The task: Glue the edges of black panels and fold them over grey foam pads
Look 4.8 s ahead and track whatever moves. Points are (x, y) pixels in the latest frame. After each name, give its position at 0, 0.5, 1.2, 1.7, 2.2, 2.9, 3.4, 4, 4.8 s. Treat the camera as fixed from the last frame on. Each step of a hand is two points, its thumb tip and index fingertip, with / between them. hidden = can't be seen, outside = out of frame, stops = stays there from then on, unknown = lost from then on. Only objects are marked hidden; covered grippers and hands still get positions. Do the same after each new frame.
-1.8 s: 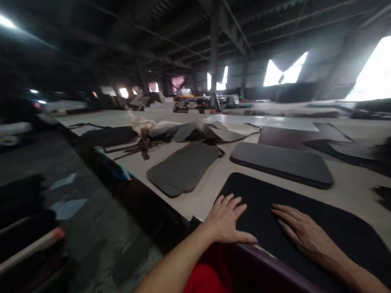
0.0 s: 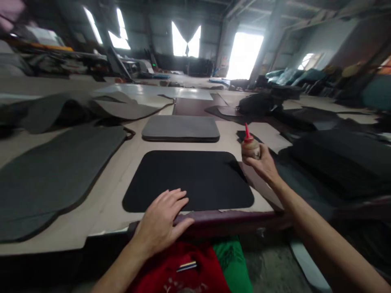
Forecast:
glue bottle with red nozzle: (250, 148) (188, 175) (156, 184) (149, 184) (156, 150) (157, 157) (148, 171) (158, 143) (217, 140)
left hand: (192, 218)/(190, 200) (197, 224)/(191, 202) (197, 223)/(191, 203) (197, 223)/(191, 203) (196, 224)/(191, 203) (197, 225)/(191, 204) (197, 223)/(191, 203) (197, 224)/(191, 203) (194, 219)/(191, 201)
right hand: (246, 157)/(253, 146) (193, 180)/(194, 164) (159, 180)/(164, 173) (150, 176)/(154, 169) (154, 144)/(160, 142) (155, 150)/(161, 149) (147, 166)/(152, 162) (154, 138)/(160, 136) (215, 135)/(219, 134)

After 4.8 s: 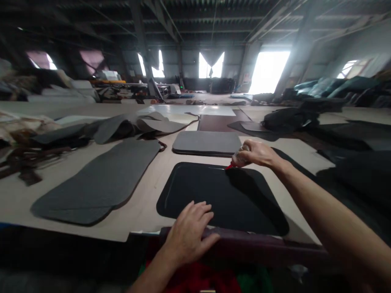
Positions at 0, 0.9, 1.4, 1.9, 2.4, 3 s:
glue bottle with red nozzle: (241, 157) (294, 179) (329, 221) (295, 179) (310, 199) (342, 243)
right hand: (240, 152)/(243, 151) (294, 173)/(296, 171) (332, 216)/(329, 210) (295, 176)/(298, 175) (313, 195)/(315, 192) (350, 239)/(348, 232)

